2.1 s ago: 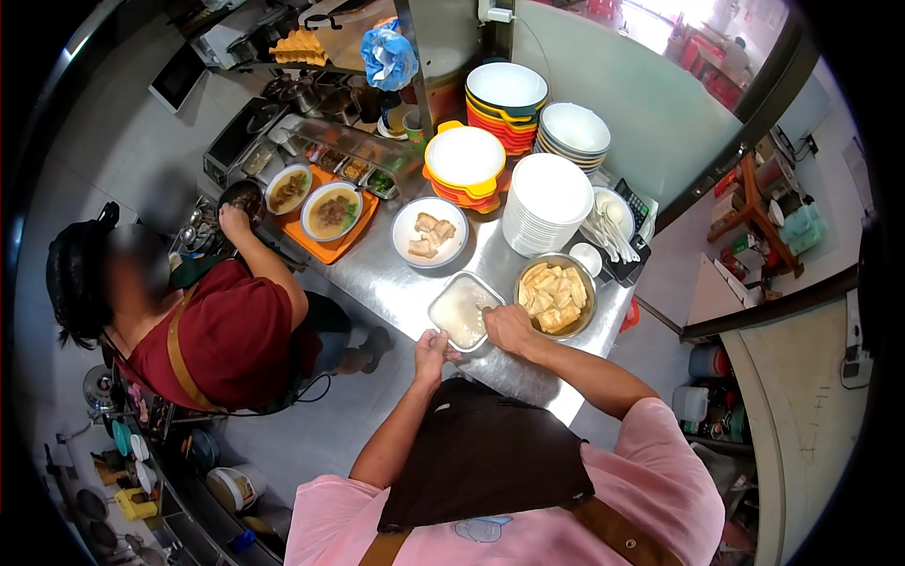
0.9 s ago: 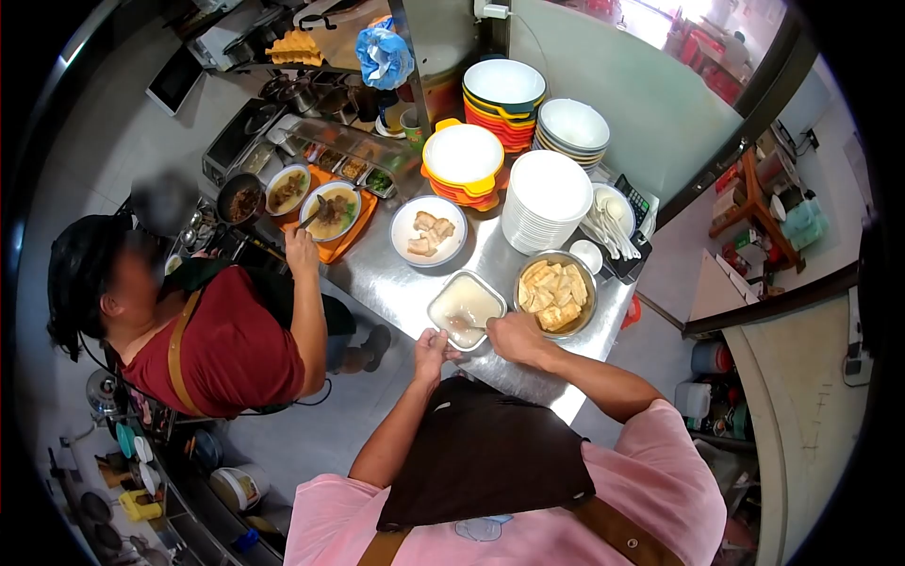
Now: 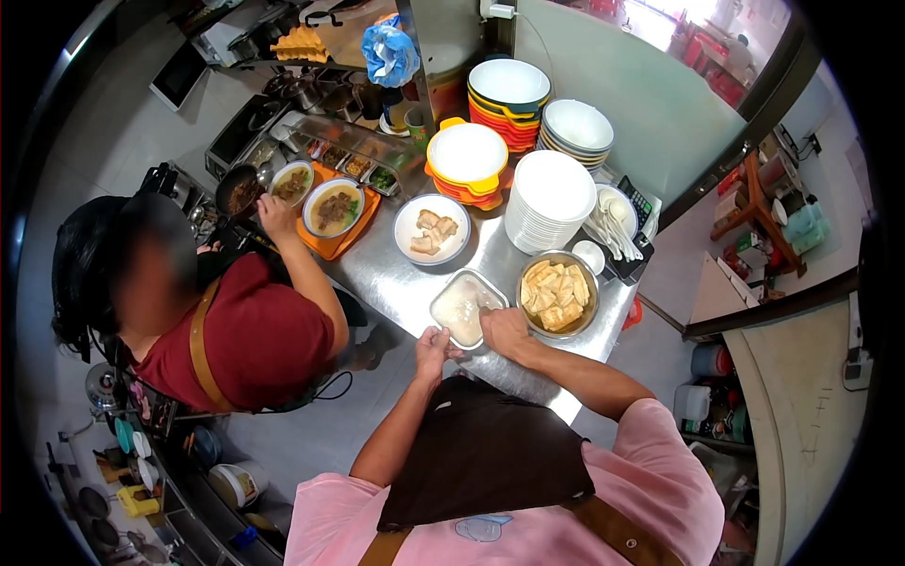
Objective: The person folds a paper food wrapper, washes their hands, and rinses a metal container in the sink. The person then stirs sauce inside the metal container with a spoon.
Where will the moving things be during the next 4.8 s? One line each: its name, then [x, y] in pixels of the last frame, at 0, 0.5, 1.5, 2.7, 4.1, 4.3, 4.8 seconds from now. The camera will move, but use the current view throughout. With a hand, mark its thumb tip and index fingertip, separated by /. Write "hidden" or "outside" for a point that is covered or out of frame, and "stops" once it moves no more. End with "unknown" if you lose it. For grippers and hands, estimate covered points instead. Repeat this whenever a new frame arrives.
metal spoon: [478, 306] [472, 319] [479, 312] [484, 309] [483, 325] [476, 327] [484, 307]

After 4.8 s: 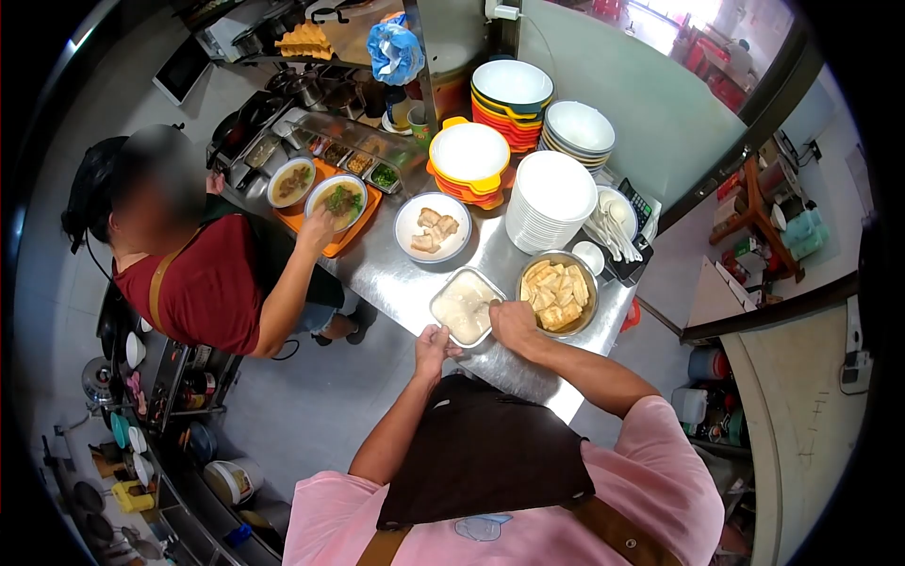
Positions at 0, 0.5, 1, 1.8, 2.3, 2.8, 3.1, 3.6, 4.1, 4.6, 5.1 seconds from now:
metal spoon: [484, 304] [479, 326] [477, 308] [477, 315] [479, 304] [467, 321] [476, 311] [485, 302] [484, 314] stops
right hand: [495, 316]/[499, 317] [490, 328]/[495, 331] [490, 316]/[494, 317] [489, 323]/[493, 322] [486, 319]/[491, 319] [479, 329]/[480, 328] [488, 319]/[491, 318] [491, 316]/[496, 319] [496, 324]/[499, 325] stops

